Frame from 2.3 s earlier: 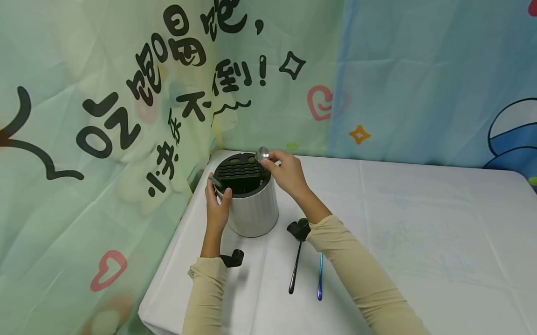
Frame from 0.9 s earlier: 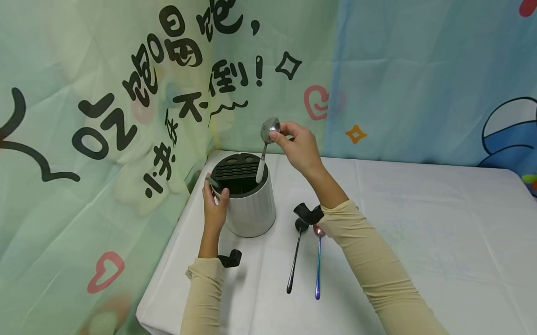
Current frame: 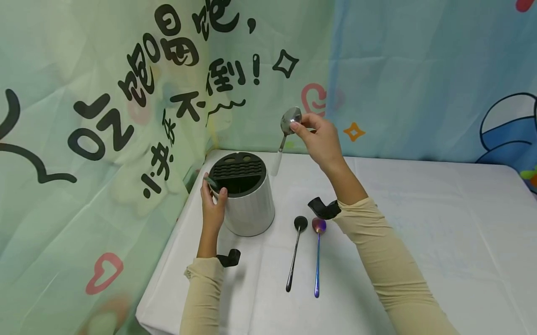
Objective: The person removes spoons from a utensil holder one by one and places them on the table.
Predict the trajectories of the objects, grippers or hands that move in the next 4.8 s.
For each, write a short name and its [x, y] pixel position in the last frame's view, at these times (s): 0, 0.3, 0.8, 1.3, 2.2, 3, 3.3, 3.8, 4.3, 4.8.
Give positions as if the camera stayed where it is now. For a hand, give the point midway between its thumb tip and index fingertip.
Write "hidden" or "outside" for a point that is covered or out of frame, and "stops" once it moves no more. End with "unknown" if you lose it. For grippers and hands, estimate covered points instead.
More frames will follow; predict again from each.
small white-handled spoon: [284, 141] [304, 144] [333, 165] [359, 192] [345, 244] [338, 251] [339, 252] [342, 254] [344, 253] [340, 260]
right hand: [308, 128] [326, 130] [355, 147] [372, 172] [362, 218] [357, 227] [356, 227] [358, 227] [362, 227] [360, 205]

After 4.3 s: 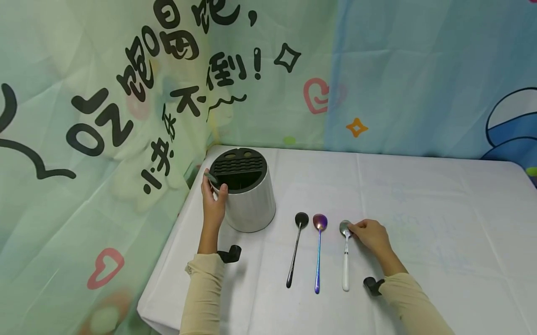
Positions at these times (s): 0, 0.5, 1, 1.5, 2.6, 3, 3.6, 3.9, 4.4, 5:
small white-handled spoon: [346, 253] [338, 263] stops
pink-handled spoon: hidden hidden hidden hidden hidden [214, 173] [217, 169] [223, 161] [229, 161] [233, 150]
right hand: [364, 224] [361, 202] [313, 163] [261, 160] [231, 174] [237, 170] [243, 166] [246, 159] [246, 145] [252, 131]

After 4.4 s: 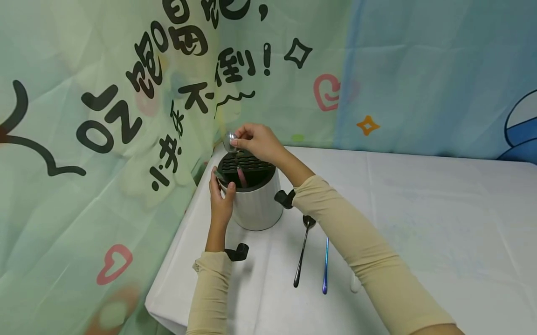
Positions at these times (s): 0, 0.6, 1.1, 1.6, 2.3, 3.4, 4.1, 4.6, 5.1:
pink-handled spoon: [237, 160] [242, 149] [256, 138] [277, 131] [322, 130] [378, 169] [397, 221] [391, 249] [386, 260]
right hand: [254, 144] [261, 130] [277, 117] [301, 109] [346, 107] [403, 147] [416, 191] [404, 214] [396, 225]

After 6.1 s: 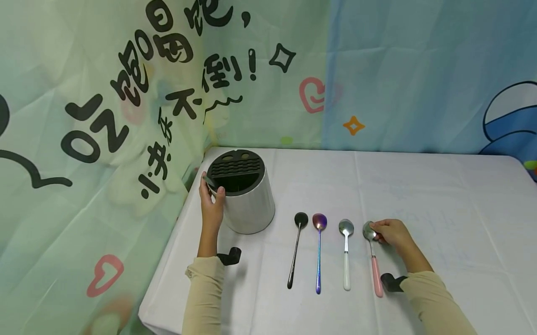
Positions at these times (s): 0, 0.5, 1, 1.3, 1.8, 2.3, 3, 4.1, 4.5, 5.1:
right hand: [381, 224] [381, 224] [382, 224] [382, 224] [385, 223] [383, 200] [280, 155] [229, 178] [234, 177] [238, 173]

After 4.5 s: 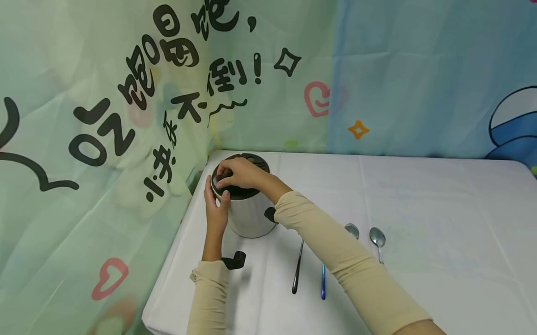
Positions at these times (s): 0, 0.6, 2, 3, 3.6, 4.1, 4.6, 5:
larger white-handled spoon: [216, 181] [219, 180] [237, 157] [303, 132] [362, 140] [400, 166] [414, 205] [424, 240]
right hand: [239, 180] [243, 176] [257, 138] [328, 115] [382, 122] [419, 142] [429, 176] [431, 205]

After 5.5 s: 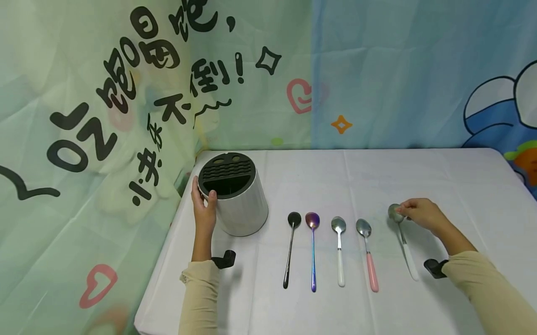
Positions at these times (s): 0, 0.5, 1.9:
larger white-handled spoon: [404, 241] [404, 250] [404, 252]
right hand: [406, 207] [404, 216] [405, 219]

